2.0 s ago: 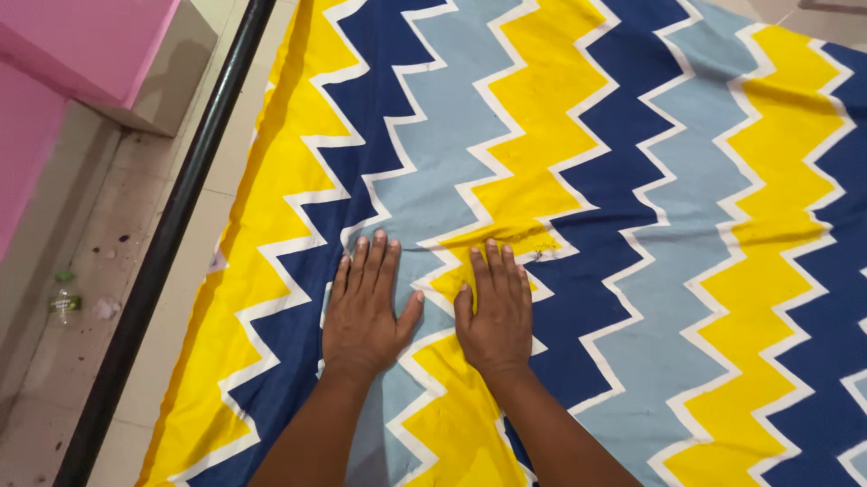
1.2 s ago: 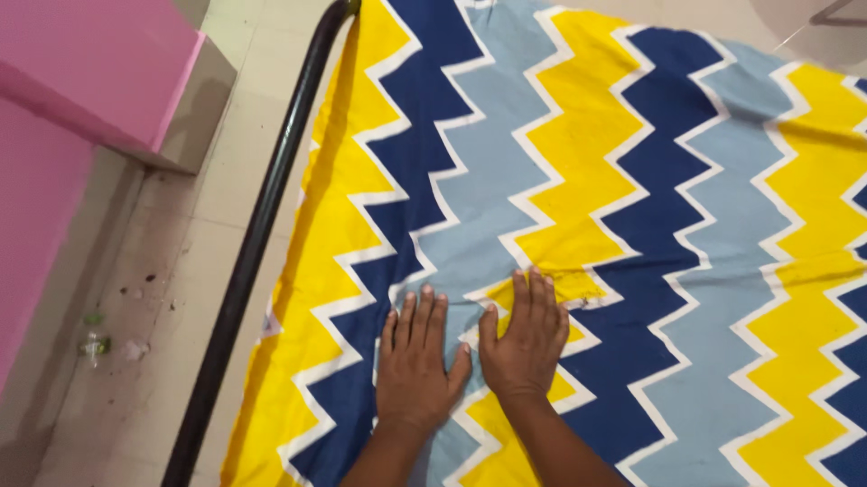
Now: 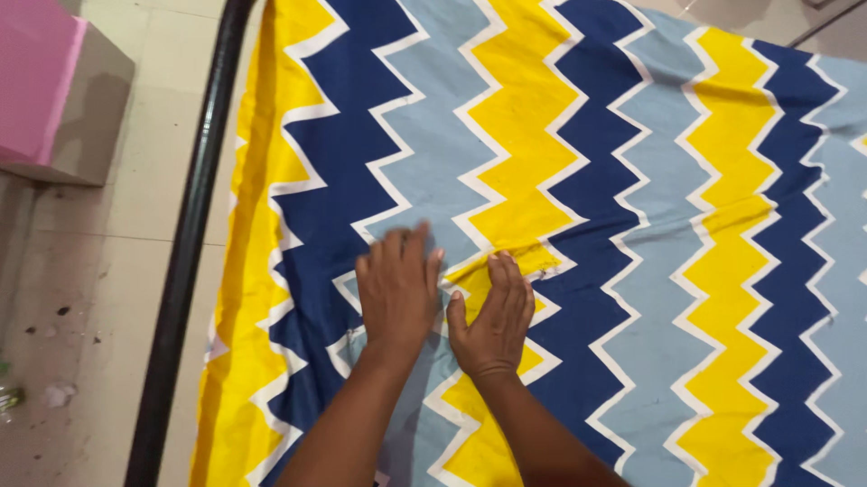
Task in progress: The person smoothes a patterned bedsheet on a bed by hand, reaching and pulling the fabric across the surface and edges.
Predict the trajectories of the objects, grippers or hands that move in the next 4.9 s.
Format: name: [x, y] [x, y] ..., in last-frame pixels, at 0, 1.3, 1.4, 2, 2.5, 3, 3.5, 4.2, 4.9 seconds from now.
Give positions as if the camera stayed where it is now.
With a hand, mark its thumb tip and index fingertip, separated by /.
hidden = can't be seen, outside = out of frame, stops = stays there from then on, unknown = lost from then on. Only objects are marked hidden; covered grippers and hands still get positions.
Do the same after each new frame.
yellow and blue zigzag bedsheet: [555, 257] [524, 257] [523, 260] [514, 282] [527, 270] [523, 272] [500, 287] [507, 276] [514, 273]
left hand: [438, 255]/[424, 227] [192, 290]/[184, 297] [208, 291]/[186, 296] [255, 318]/[263, 296] [236, 366]/[230, 365] [249, 363]/[245, 359] [287, 382]/[234, 348] [290, 316]/[267, 314] [272, 337]/[203, 319]
right hand: [456, 294]/[494, 256] [345, 319]/[351, 281] [344, 317]/[349, 285] [289, 330]/[288, 305] [291, 343]/[303, 316] [296, 334]/[314, 310] [292, 345]/[289, 313] [312, 346]/[303, 289] [377, 361]/[392, 313]

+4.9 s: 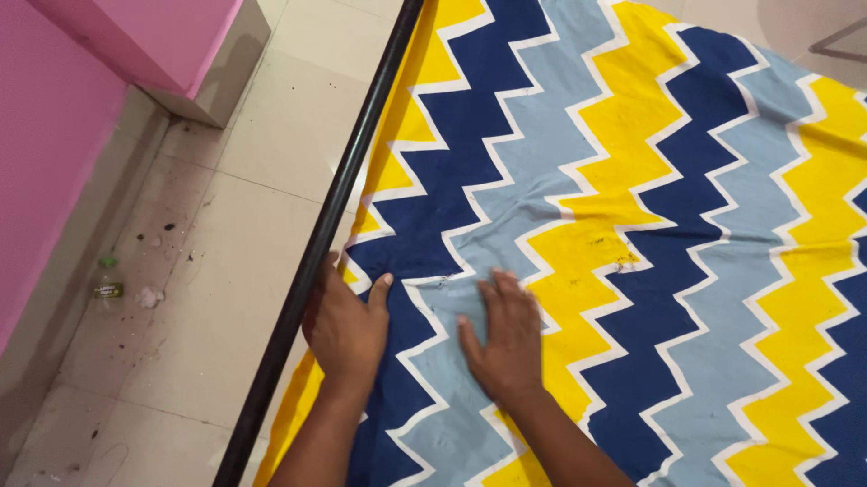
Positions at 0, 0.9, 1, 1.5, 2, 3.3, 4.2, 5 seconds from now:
yellow and blue zigzag bedsheet: [603, 257] [622, 293] [616, 295] [609, 322] [599, 350] [593, 406] [627, 414] [644, 410]
left hand: [387, 280]/[333, 256] [465, 361]/[437, 310] [467, 360]/[439, 309] [462, 356]/[432, 308] [453, 361]/[421, 311] [379, 372]/[343, 333] [515, 448]/[506, 377] [529, 423]/[517, 369]
right hand: [464, 322]/[484, 282] [522, 353]/[543, 308] [521, 355]/[542, 311] [516, 351]/[534, 308] [515, 361]/[531, 320] [458, 409]/[478, 363] [593, 469]/[605, 411] [631, 437]/[632, 394]

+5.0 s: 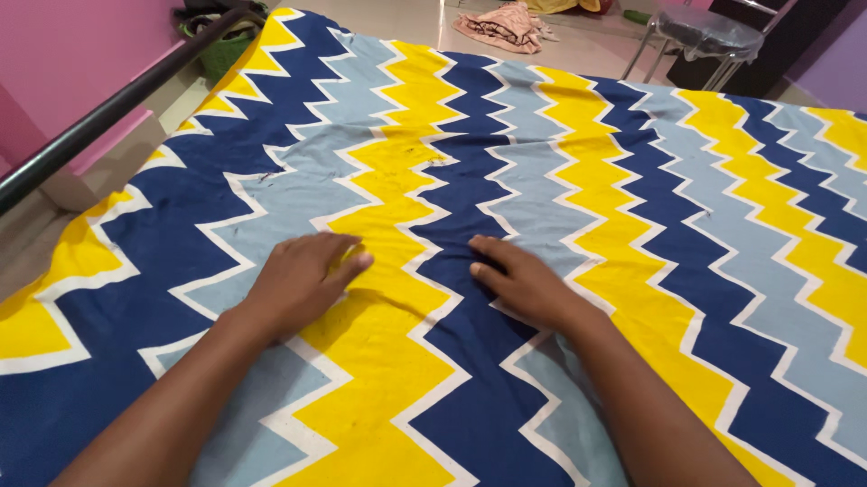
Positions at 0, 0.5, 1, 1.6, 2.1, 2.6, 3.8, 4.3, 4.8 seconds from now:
yellow and blue zigzag bedsheet: [474, 237] [471, 236] [473, 234] [486, 243] [497, 227] [511, 225] [520, 229] [506, 225] [491, 222]
left hand: [366, 267]/[356, 238] [426, 256]/[423, 256] [444, 240]/[438, 237] [450, 241]/[445, 238] [495, 235]/[490, 235] [506, 225]/[502, 213] [538, 254]/[528, 220] [466, 230]/[461, 218] [466, 210]/[459, 211]
right hand: [473, 268]/[470, 242] [498, 272]/[500, 273] [518, 281]/[525, 257] [534, 260]/[535, 263] [562, 269]/[571, 267] [598, 255]/[609, 253] [637, 245]/[639, 249] [566, 237]/[569, 224] [547, 226]/[552, 229]

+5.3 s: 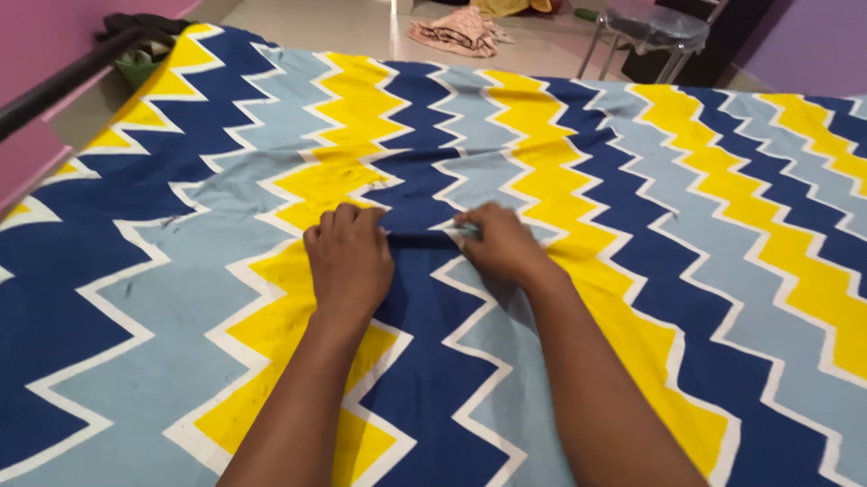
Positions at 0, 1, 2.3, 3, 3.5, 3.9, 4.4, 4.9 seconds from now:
yellow and blue zigzag bedsheet: [433, 250] [426, 234] [422, 231] [424, 228] [431, 225] [427, 228] [424, 223] [418, 216]
left hand: [382, 231]/[380, 212] [374, 229]/[372, 223] [385, 213]/[381, 201] [382, 207]/[381, 207] [394, 182]/[389, 186] [397, 191]/[394, 189] [390, 177]/[384, 171] [399, 175]/[390, 184]
right hand: [458, 242]/[457, 223] [471, 234]/[478, 227] [476, 186]/[481, 184] [459, 210]/[460, 209] [467, 186]/[472, 187] [467, 200]/[469, 197] [458, 204]/[456, 182] [453, 197]/[451, 185]

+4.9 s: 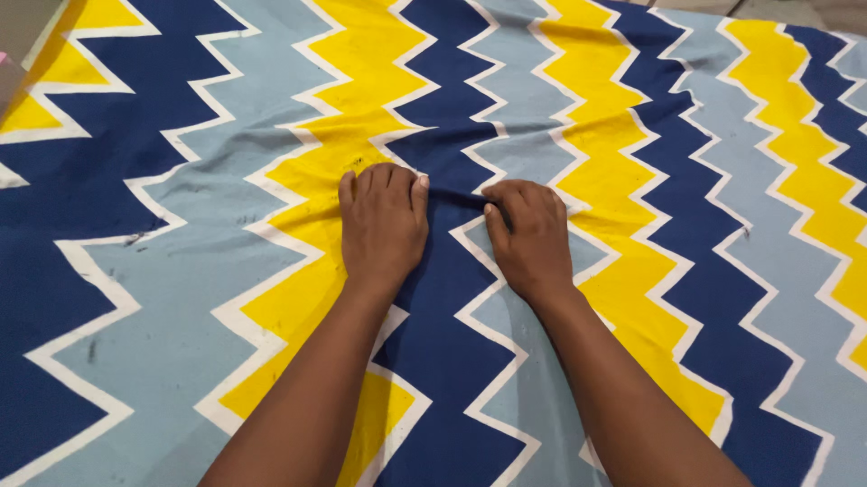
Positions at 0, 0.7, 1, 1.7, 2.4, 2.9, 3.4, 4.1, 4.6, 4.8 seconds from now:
yellow and blue zigzag bedsheet: [444, 230] [457, 168] [459, 182] [452, 173] [447, 177] [441, 175] [450, 182] [447, 174] [469, 172] [478, 167]
left hand: [425, 179]/[411, 183] [425, 165]/[413, 151] [420, 182]/[409, 177] [418, 160]/[413, 158] [365, 170]/[361, 165] [357, 142]/[353, 139] [331, 137]/[330, 136] [442, 159]/[442, 147] [466, 140]/[461, 143] [486, 148]/[482, 137]
right hand: [489, 210]/[488, 193] [489, 181]/[493, 161] [488, 203]/[491, 180] [493, 175]/[499, 175] [458, 171]/[463, 159] [459, 154]/[466, 154] [440, 147]/[443, 148] [534, 157]/[545, 144] [537, 154]/[545, 154] [550, 159]/[555, 152]

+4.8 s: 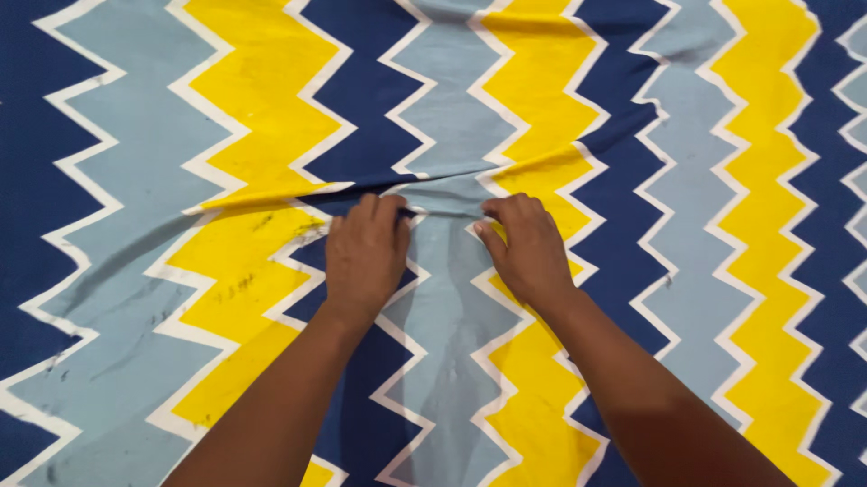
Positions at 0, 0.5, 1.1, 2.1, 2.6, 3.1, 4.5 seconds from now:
yellow and blue zigzag bedsheet: [400, 243] [411, 238] [401, 225] [389, 214] [385, 198] [375, 201] [379, 222]
left hand: [407, 223]/[403, 209] [432, 217]/[424, 202] [400, 200]/[393, 170] [401, 200]/[375, 164] [397, 206]/[374, 173] [334, 176]/[324, 174] [299, 149]/[294, 145]
right hand: [478, 228]/[487, 213] [516, 225]/[522, 224] [477, 173]/[485, 170] [472, 182]/[482, 169] [452, 179]/[456, 159] [463, 167]/[468, 157] [434, 140]/[433, 134]

